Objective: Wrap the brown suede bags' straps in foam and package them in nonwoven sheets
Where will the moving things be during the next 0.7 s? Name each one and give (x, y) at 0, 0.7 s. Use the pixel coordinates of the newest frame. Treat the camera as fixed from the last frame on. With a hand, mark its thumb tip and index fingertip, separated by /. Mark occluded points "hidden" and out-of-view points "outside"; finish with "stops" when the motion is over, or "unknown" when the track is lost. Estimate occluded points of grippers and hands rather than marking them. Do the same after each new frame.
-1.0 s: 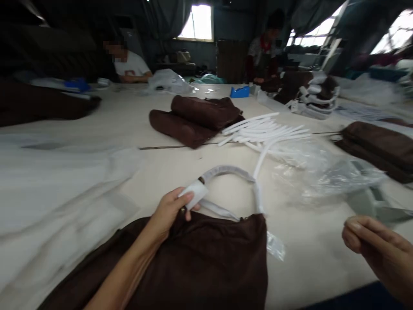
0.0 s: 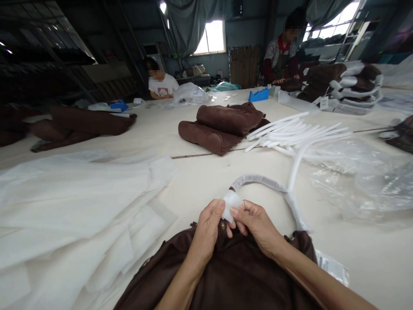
right hand: (234, 209)/(239, 221) (225, 207)/(227, 214)

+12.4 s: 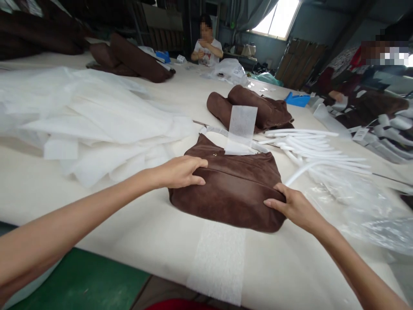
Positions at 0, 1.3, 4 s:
brown suede bag: (227, 188) (232, 185) (224, 170)
left hand: (203, 179)/(202, 173) (216, 192)/(222, 184) (224, 191)/(230, 171)
right hand: (270, 200)/(279, 202) (252, 199)/(256, 203) unknown

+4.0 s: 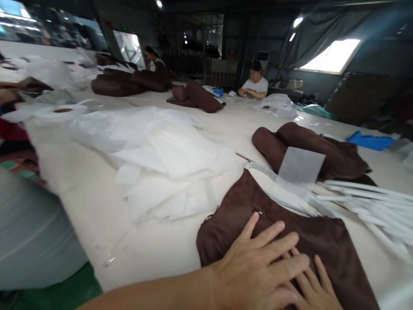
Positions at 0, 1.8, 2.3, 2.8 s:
brown suede bag: (284, 245) hidden hidden (269, 240)
white nonwoven sheet: hidden hidden (164, 133) (238, 163)

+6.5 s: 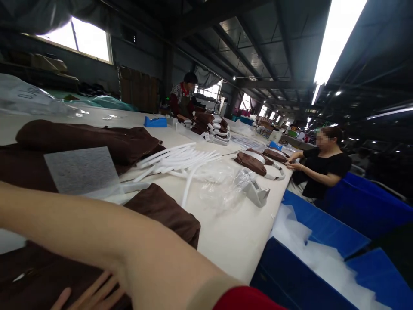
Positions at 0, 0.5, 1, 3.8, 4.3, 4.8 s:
brown suede bag: hidden hidden (107, 287) (61, 292) (91, 283) (101, 271)
white nonwoven sheet: hidden hidden outside (159, 301) stops
white foam tube: (192, 172) (192, 172) (192, 172) (189, 178) (231, 225) outside

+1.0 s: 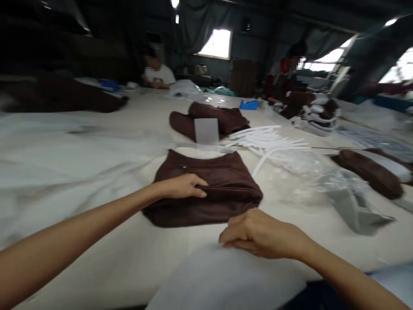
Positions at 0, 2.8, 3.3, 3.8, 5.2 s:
brown suede bag: (203, 188) (190, 180) (198, 184) (202, 180) (196, 190)
white nonwoven sheet: (223, 280) (221, 219) (221, 219) (221, 219) hidden
white foam tube: (267, 153) (261, 152) (290, 205) (204, 216) hidden
left hand: (203, 200)/(205, 201) (188, 212)/(206, 198) (189, 208)/(208, 197) (194, 201)/(203, 203) (203, 220)/(214, 200)
right hand: (225, 247)/(224, 254) (259, 149)/(261, 141) (295, 189)/(291, 189) (209, 208)/(211, 218) (222, 225)/(212, 211)

